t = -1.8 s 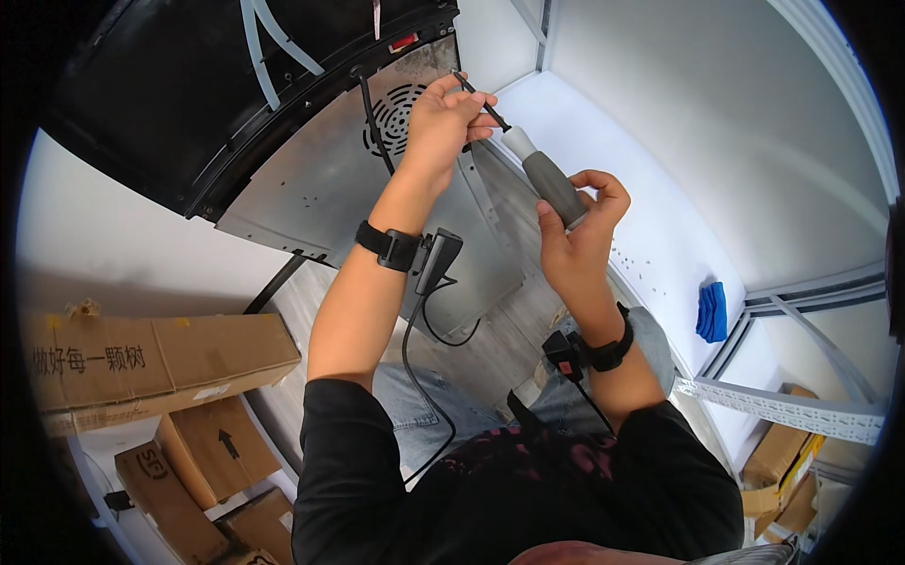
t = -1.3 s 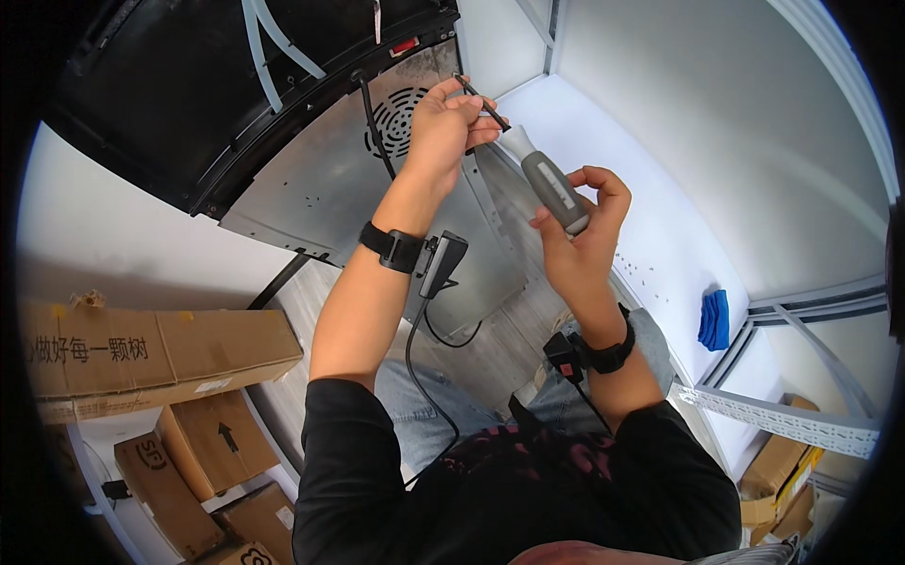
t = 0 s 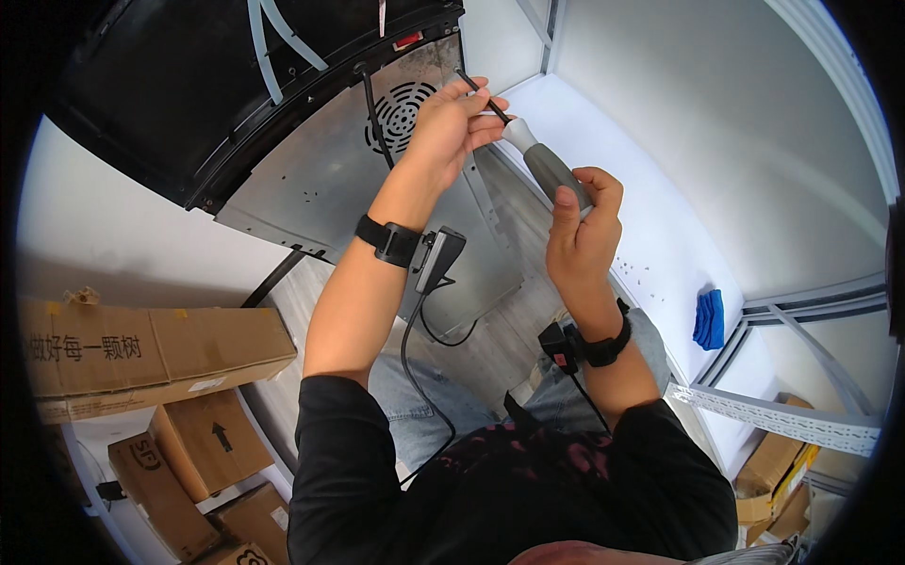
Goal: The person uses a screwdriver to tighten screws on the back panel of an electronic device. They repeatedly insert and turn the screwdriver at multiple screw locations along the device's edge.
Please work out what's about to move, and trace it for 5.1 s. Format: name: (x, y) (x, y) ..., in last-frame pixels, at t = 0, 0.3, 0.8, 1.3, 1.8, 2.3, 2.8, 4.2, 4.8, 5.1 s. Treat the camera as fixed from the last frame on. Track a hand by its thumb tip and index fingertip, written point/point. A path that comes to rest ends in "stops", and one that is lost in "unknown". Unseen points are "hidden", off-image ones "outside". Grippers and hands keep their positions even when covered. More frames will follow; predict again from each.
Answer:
left hand: (485, 91)/(490, 86) (486, 92)/(492, 92) (486, 91)/(498, 94) (486, 84)/(501, 94) (487, 86)/(494, 100) (422, 184)/(415, 149) (364, 178)/(342, 119) unknown
right hand: (542, 192)/(583, 172) (550, 191)/(596, 168) (554, 184)/(587, 169) (554, 183)/(593, 163) (547, 189)/(580, 173) (553, 184)/(576, 165) (548, 194)/(587, 174) (554, 183)/(601, 158) (571, 174)/(599, 161) (547, 179)/(570, 170)

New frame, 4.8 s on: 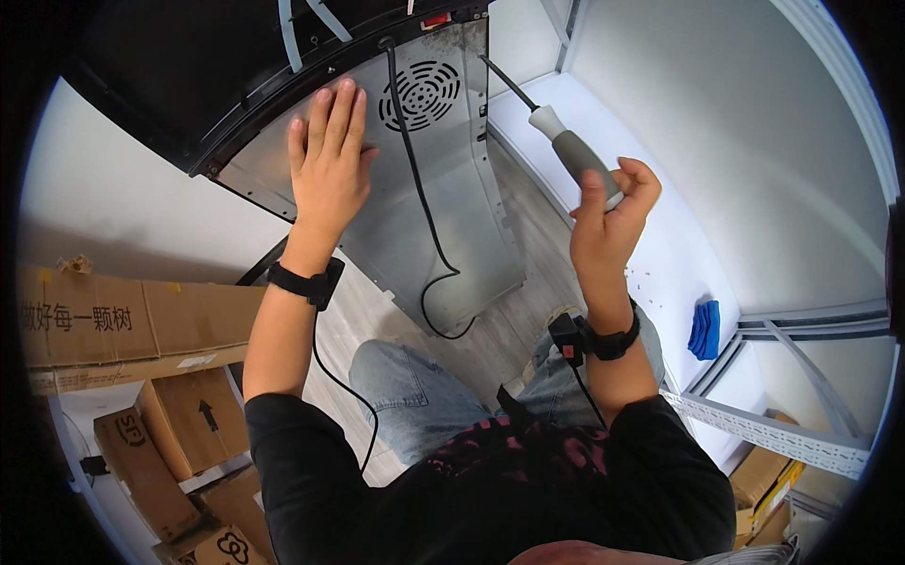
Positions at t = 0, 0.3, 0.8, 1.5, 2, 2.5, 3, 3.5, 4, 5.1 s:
grey-handled screwdriver: (559, 134) (550, 142) (599, 137) (666, 123) (674, 235) (650, 289) (631, 286) (613, 240) (572, 230) (398, 277)
small silver screw: hidden hidden hidden hidden hidden hidden (603, 247) (537, 201) (450, 193) (307, 202)
right hand: (591, 169)/(618, 159) (565, 173)/(588, 166) (643, 169)/(610, 165) (683, 155)/(663, 151) (681, 254)/(678, 246) (651, 307)/(653, 298) (636, 306)/(639, 296) (639, 261)/(633, 239) (610, 254)/(601, 223) (422, 316)/(421, 276)

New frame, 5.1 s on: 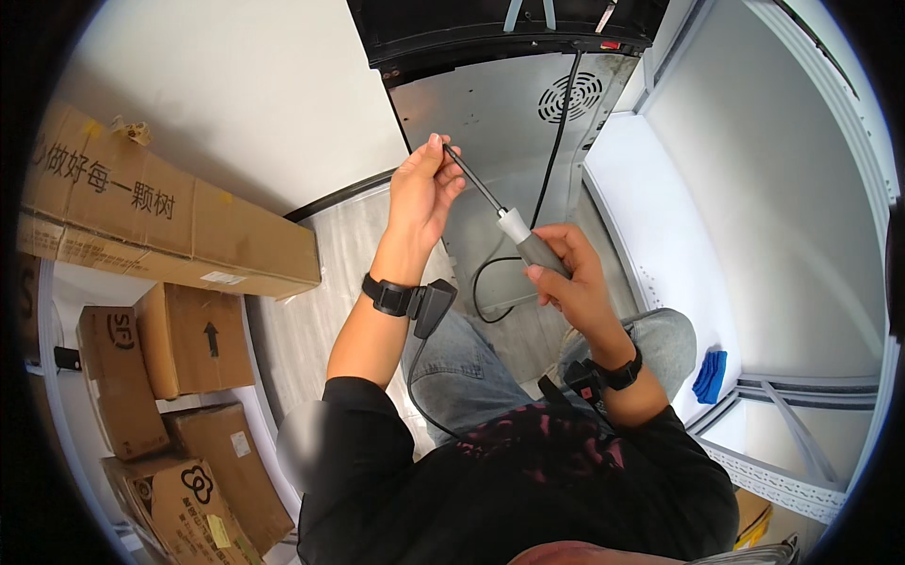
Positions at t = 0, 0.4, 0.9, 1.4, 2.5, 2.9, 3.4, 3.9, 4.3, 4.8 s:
grey-handled screwdriver: (518, 232) (477, 223) (484, 229) (494, 232) (507, 225) (507, 223) (478, 213) (476, 214) (466, 210) (462, 212)
small silver screw: (444, 143) (414, 136) (424, 138) (432, 136) (441, 121) (440, 120) (416, 117) (412, 117) (407, 113) (407, 111)
left hand: (432, 137)/(448, 139) (406, 131)/(425, 130) (414, 138)/(426, 140) (431, 151)/(446, 147) (413, 122)/(406, 148) (411, 118)/(402, 147) stops
right hand: (532, 271)/(535, 238) (495, 252)/(494, 235) (501, 261)/(498, 239) (509, 262)/(506, 239) (524, 260)/(521, 231) (525, 258)/(522, 229) (493, 244)/(491, 225) (493, 245)/(489, 224) (483, 241)/(480, 223) (479, 243)/(474, 224)

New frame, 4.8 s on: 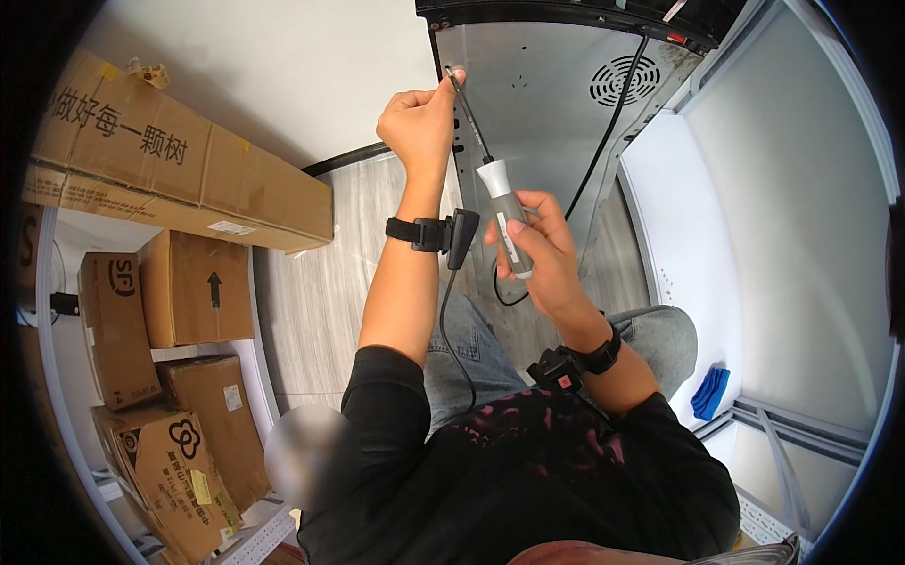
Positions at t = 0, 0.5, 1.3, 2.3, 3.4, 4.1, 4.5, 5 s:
grey-handled screwdriver: (496, 185) (494, 185) (492, 182) (489, 179) (488, 176) (479, 177) stops
left hand: (456, 75)/(442, 106) (455, 75)/(438, 101) (450, 73)/(438, 78) (444, 76)/(436, 78) (437, 78)/(434, 84) (468, 122)/(492, 140) (442, 148)/(478, 142) (474, 154)/(490, 146)
right hand: (511, 222)/(507, 200) (506, 222)/(505, 201) (507, 219)/(503, 198) (506, 204)/(495, 208) (495, 206)/(504, 194) (496, 262)/(485, 251) (484, 256)/(488, 235) (456, 259)/(496, 224)

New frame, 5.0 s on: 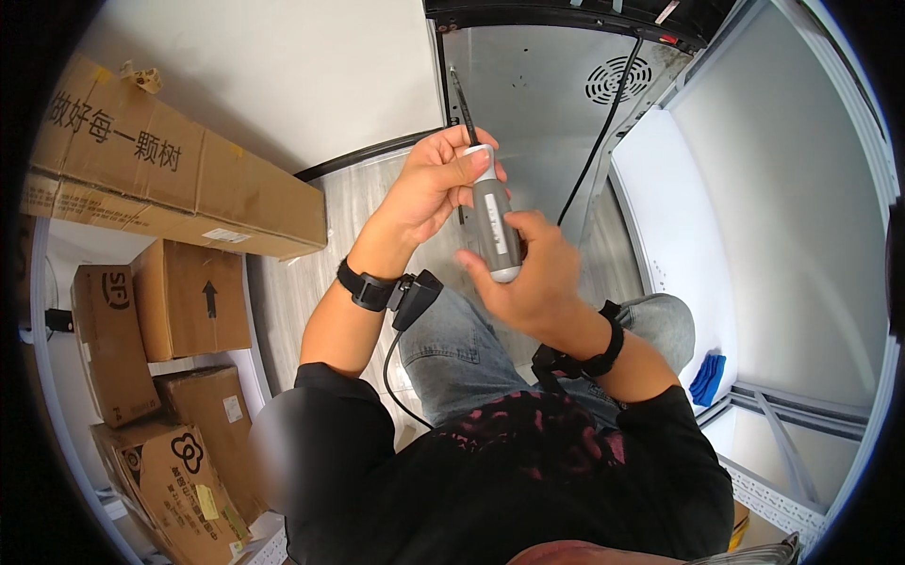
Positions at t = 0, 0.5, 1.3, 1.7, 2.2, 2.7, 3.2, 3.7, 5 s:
left hand: (481, 153)/(494, 145) (474, 153)/(494, 145) (473, 159)/(501, 152) (483, 151)/(509, 146) (469, 156)/(493, 147) (457, 153)/(487, 147) stops
right hand: (466, 255)/(506, 220) (487, 244)/(500, 213) (486, 249)/(480, 235) (497, 245)/(481, 228) (497, 242)/(478, 220) (495, 252)/(473, 238) (489, 248)/(478, 237) (474, 245)/(474, 237) (484, 244)/(470, 240)

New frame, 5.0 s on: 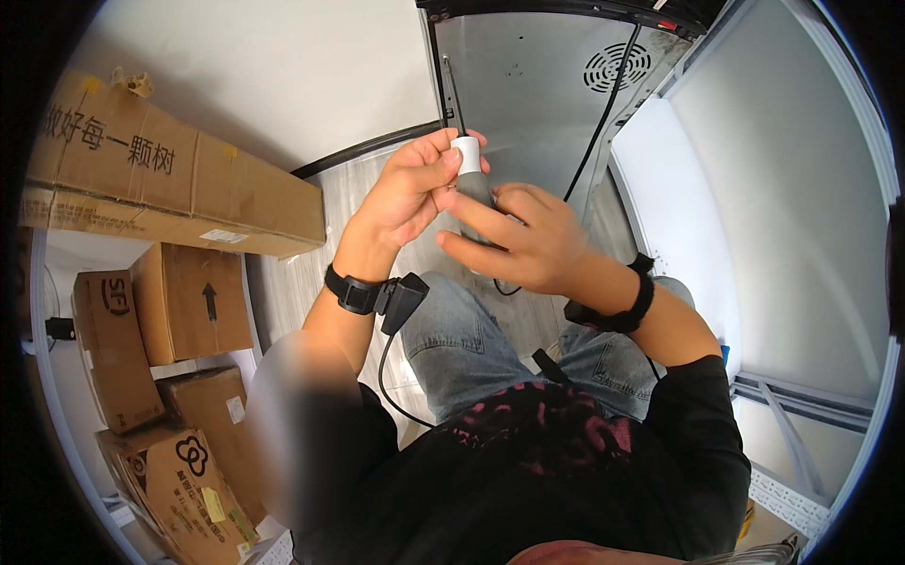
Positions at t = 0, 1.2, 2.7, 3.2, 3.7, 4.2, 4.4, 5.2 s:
grey-handled screwdriver: (470, 167) (483, 153) (489, 162) (483, 159) (491, 155) (486, 181) (522, 207) (697, 259)
left hand: (457, 149)/(483, 139) (461, 144)/(485, 130) (477, 120)/(496, 122) (473, 130)/(502, 132) (479, 126)/(510, 127) (472, 154)/(502, 146) (503, 197)/(528, 175) (648, 266)/(651, 259)
right hand: (485, 237)/(470, 233) (501, 205)/(512, 197) (503, 195)/(507, 187) (515, 183)/(490, 190) (521, 183)/(483, 194) (483, 223)/(503, 212) (542, 241)/(547, 228) (706, 272)/(700, 268)

